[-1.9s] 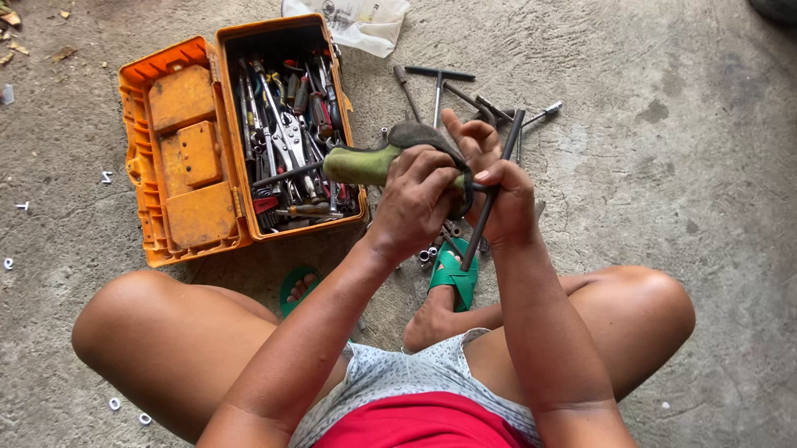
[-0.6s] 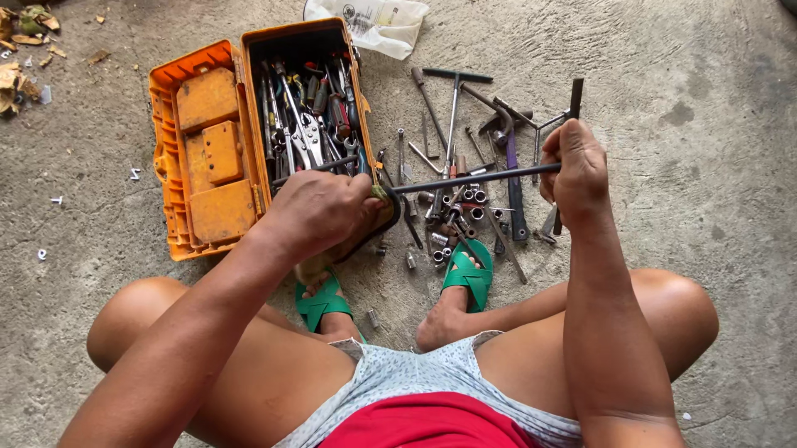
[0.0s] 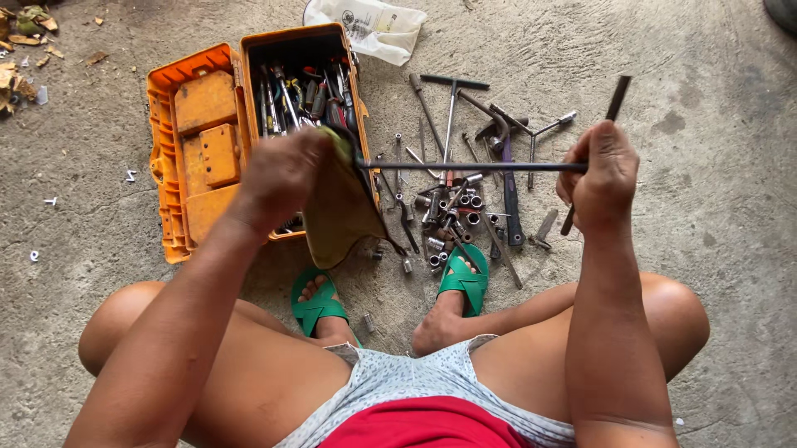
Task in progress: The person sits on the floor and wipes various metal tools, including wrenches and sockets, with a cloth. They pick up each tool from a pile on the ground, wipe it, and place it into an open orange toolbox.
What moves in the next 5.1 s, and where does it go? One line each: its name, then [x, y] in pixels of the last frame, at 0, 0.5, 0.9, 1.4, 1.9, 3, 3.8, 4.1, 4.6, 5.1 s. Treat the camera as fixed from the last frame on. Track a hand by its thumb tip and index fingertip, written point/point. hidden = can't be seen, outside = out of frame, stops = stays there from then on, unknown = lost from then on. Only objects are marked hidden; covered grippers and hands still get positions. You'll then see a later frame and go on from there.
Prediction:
green and black cloth: [339, 199] [335, 169] [326, 208] [349, 180] [280, 210] [275, 171] [376, 189] [388, 179] [387, 172] [384, 171]
black T-handle socket wrench: [467, 165] [481, 172] [466, 187] [440, 171] [320, 94] [301, 113] stops
left hand: [330, 133]/[336, 143] [479, 175]/[464, 135] [439, 196]/[438, 193] [347, 183]/[337, 179] [274, 191]/[269, 193] [273, 133]/[258, 138] [361, 140]/[363, 160] [372, 145]/[373, 159] stops
right hand: [602, 125]/[575, 155] [514, 133]/[496, 157] [488, 146]/[481, 173] [533, 131]/[527, 152] [360, 138]/[351, 134] [290, 193]/[289, 175] [404, 167]/[404, 168] [416, 169]/[416, 170] [442, 136]/[448, 139] [453, 145]/[458, 141]

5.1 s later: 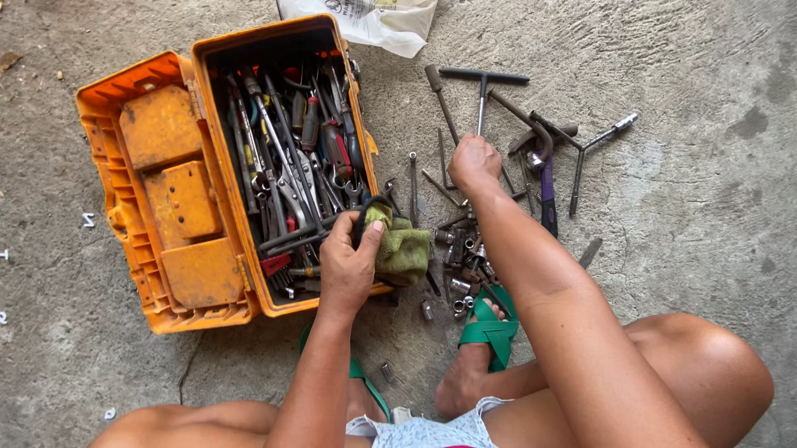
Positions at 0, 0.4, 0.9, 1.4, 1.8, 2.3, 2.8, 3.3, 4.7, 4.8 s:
green and black cloth: [398, 245] [393, 251] [408, 265] [385, 289] [391, 298] [413, 290] [433, 283] [468, 297] [459, 296] [472, 310]
rusty T-handle socket wrench: [450, 124] [524, 124] [475, 174] [417, 278] [420, 298] [421, 295] [424, 308] [499, 266] [559, 250] [522, 207]
left hand: [378, 221]/[378, 223] [372, 226]/[371, 230] [386, 255]/[397, 239] [370, 235]/[361, 217] [335, 251]/[342, 229] [369, 274]/[409, 272] [413, 276]/[437, 267] [481, 296]/[472, 290] [470, 307]/[452, 292] [469, 293]/[449, 288]
right hand: [467, 151]/[472, 144] [497, 147]/[501, 144] [471, 227]/[461, 213] [434, 312]/[428, 290] [432, 329]/[429, 301] [429, 320]/[407, 298] [436, 313]/[430, 291] [525, 259]/[505, 227] [690, 208]/[644, 194] [568, 233]/[569, 198]

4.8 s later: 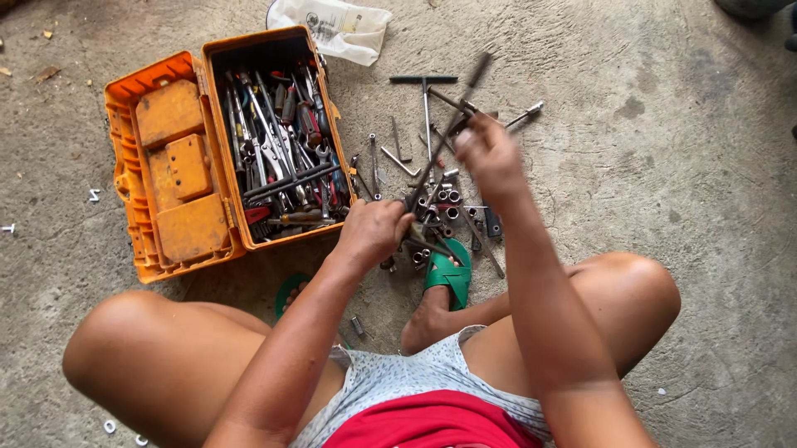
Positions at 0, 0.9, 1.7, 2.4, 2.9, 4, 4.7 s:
green and black cloth: [416, 233] [350, 173] [384, 161] [390, 194] [376, 218] [165, 205] [205, 166]
rusty T-handle socket wrench: [442, 143] [395, 167] [399, 173] [424, 168] [410, 182] [250, 140] [250, 140]
left hand: [411, 214]/[397, 218] [350, 146]/[372, 156] [400, 154]/[400, 152] [405, 210]/[400, 208] [372, 241]/[371, 238] [128, 188]/[123, 187] [173, 154]/[173, 146]
right hand: [459, 130]/[463, 116] [405, 185]/[396, 197] [400, 193]/[391, 203] [422, 145]/[416, 158] [412, 154]/[408, 170] [271, 205]/[264, 184] [255, 192]/[251, 175]

